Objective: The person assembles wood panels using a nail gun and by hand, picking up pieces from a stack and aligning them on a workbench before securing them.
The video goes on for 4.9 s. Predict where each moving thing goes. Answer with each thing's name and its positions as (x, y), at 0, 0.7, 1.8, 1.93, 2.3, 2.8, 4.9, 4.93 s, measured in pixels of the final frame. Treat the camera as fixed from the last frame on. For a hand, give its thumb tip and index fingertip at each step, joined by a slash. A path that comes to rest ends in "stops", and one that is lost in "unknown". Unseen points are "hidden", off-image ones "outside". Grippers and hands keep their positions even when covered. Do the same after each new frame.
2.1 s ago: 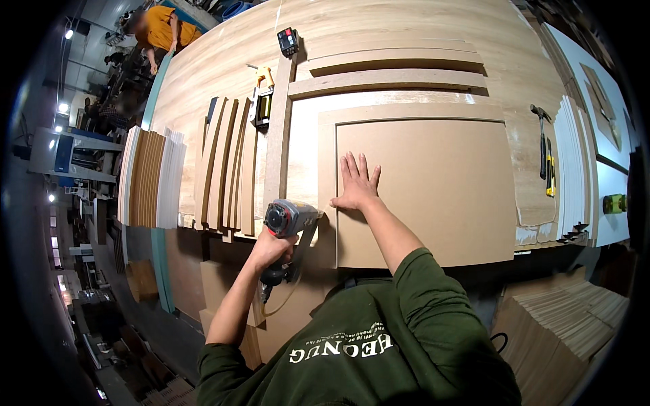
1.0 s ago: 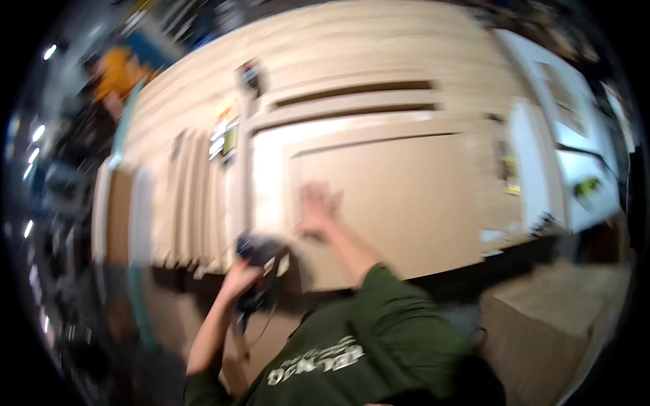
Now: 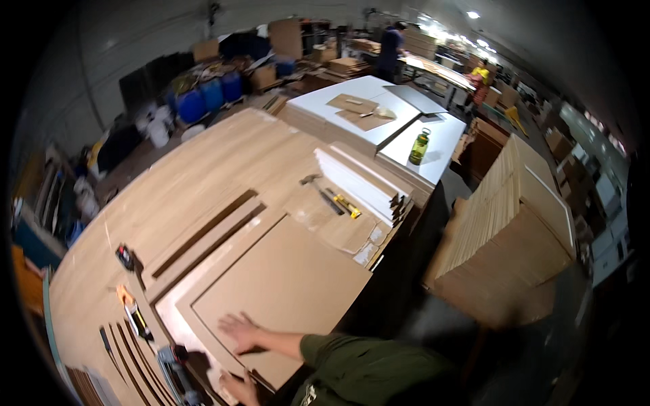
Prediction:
large MDF panel with frame strips: (274, 294) (279, 299) (274, 307) (274, 307) (274, 307) (274, 307) (274, 307) (268, 308)
long MDF strip: hidden hidden hidden hidden hidden (152, 384) (311, 342) (311, 341)
left hand: (242, 372)/(218, 369) (248, 373)/(230, 378) (189, 404)/(185, 402) outside outside outside (285, 392)/(271, 382) (284, 391)/(269, 381)
right hand: (243, 353)/(224, 322) (334, 268)/(339, 255) (353, 249)/(349, 244) (321, 270)/(319, 261) (412, 225)/(421, 213) (318, 295)/(316, 283) (307, 365)/(292, 356) (306, 364)/(291, 355)

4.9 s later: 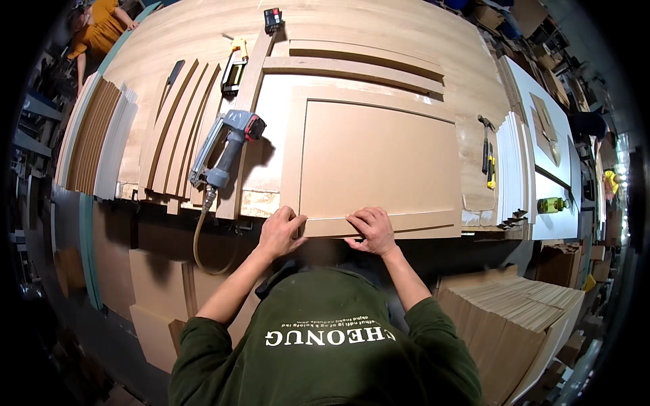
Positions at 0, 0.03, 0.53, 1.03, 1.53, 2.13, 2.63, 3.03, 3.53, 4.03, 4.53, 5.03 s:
large MDF panel with frame strips: (376, 160) (375, 160) (383, 142) stops
long MDF strip: (378, 223) (379, 222) (384, 199) (384, 208) (383, 206) (384, 206) (383, 207) (383, 208) (383, 206) (384, 208) stops
left hand: (303, 237)/(304, 218) (303, 235)/(304, 216) (306, 212)/(306, 191) (303, 210)/(308, 192) (305, 210)/(308, 191) (307, 211)/(308, 192) (306, 212)/(308, 193) (308, 212)/(308, 194) (306, 212)/(309, 191) (305, 214)/(307, 194) stops
right hand: (350, 236)/(350, 217) (350, 235)/(350, 215) (352, 212)/(354, 191) (342, 214)/(344, 196) (334, 212)/(340, 195) (327, 213)/(333, 193) stops

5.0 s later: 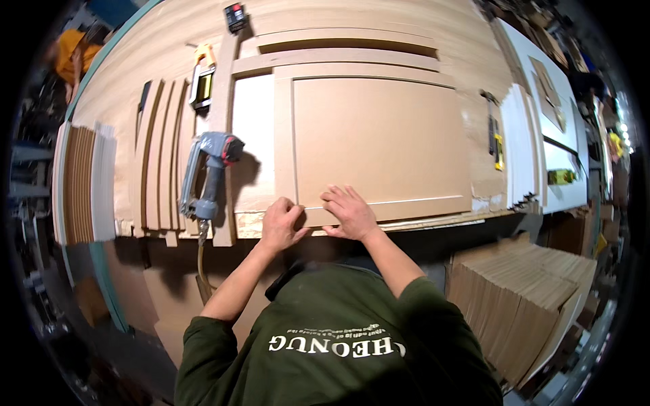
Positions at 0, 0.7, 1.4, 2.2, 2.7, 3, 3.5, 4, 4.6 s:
grey pneumatic nail gun: (209, 173) (199, 169) (200, 218) (264, 234) (266, 236) (236, 242) (246, 232) (246, 227) (300, 277)
left hand: (306, 229)/(301, 210) (225, 180)/(197, 161) (206, 230)/(204, 226) (269, 255)/(258, 237) (270, 253)/(259, 242) (245, 253)/(240, 242) (253, 248)/(245, 240) (255, 244)/(245, 233) (314, 293)/(299, 275)
right hand: (326, 227)/(327, 206) (325, 220)/(325, 201) (322, 222)/(319, 200) (324, 227)/(324, 207) (324, 226)/(324, 207) (325, 226)/(324, 207) (326, 226)/(325, 205) (323, 224)/(322, 201) (439, 215)/(447, 191)

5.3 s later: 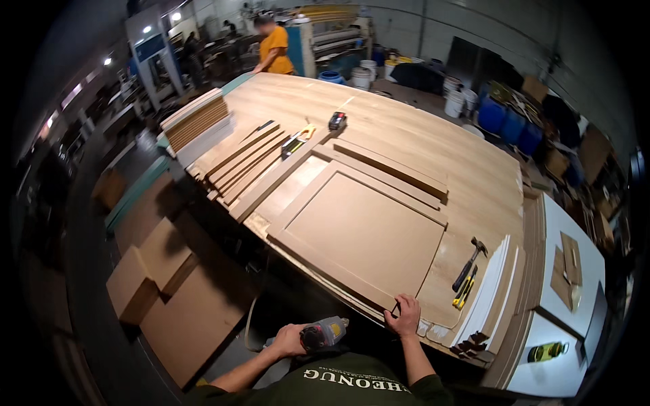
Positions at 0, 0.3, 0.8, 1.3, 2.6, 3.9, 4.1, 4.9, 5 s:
grey pneumatic nail gun: (319, 335) (316, 351) (322, 352) (383, 300) (450, 283) (363, 259) (358, 256) (306, 224) (302, 215)
left hand: (314, 347)/(315, 329) (319, 353)/(320, 335) (330, 354)/(330, 333) (324, 332)/(323, 319) (360, 305)/(356, 297) (301, 277)/(298, 274) (299, 274)/(296, 270) (268, 263)/(266, 255) (266, 259)/(262, 253)
right hand: (385, 311)/(396, 298) (383, 309)/(392, 295) (383, 311)/(394, 299) (379, 311)/(390, 297) (384, 306)/(388, 298) (378, 313)/(390, 300) (378, 314)/(390, 300) (385, 295)/(399, 281) (376, 279)/(391, 265)

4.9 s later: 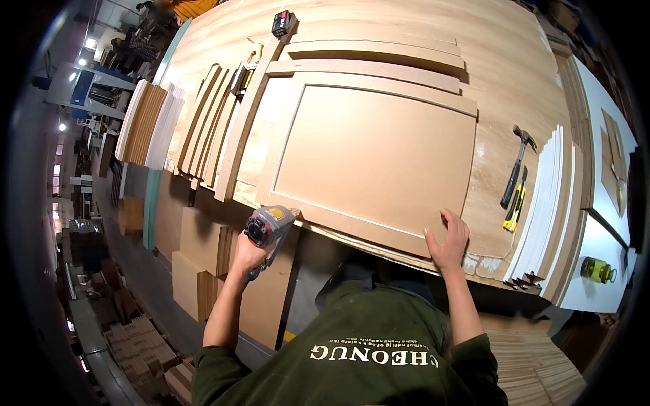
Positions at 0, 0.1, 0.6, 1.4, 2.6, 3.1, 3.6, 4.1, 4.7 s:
grey pneumatic nail gun: (267, 231) (263, 228) (274, 232) (265, 219) (226, 136) (224, 150) stops
MDF strip with white underside: hidden hidden hidden hidden (554, 198) (554, 202) (518, 208) (462, 184) (454, 174)
left hand: (276, 240)/(271, 229) (271, 236)/(266, 228) (275, 244)/(274, 222) (268, 231)/(266, 221) (256, 149)/(241, 133) (392, 234)/(396, 213) (478, 223)/(471, 192) (460, 186)/(444, 164) (458, 152)/(441, 127)
right hand: (424, 233)/(439, 212) (409, 214)/(424, 191) (380, 198)/(394, 173) (380, 197)/(395, 171) (418, 243)/(432, 223) (544, 233)/(565, 228) (489, 239)/(520, 212) (457, 212)/(468, 192) (448, 217)/(459, 197)

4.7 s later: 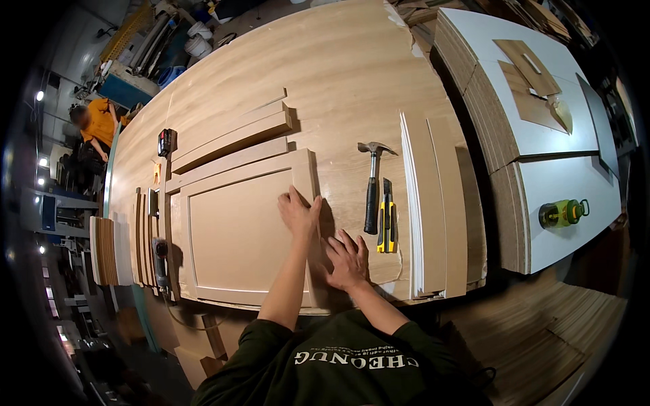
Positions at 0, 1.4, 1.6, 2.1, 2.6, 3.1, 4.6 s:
grey pneumatic nail gun: (160, 264) (160, 264) (160, 264) (160, 264) (160, 264) (162, 261) (232, 207)
MDF strip with white underside: (308, 228) (312, 227) (310, 228) (319, 225) (315, 235) (334, 228) (280, 264)
left hand: (318, 200)/(291, 187) (314, 176)/(296, 173) (316, 176)/(299, 174) (324, 171)/(299, 165) (327, 300)/(321, 271) (173, 266)/(161, 257) (238, 205)/(238, 203)
right hand: (321, 265)/(326, 243) (322, 269)/(323, 242) (325, 275)/(327, 244) (334, 266)/(338, 227) (340, 263)/(345, 222) (353, 261)/(368, 207) (294, 297)/(307, 250)

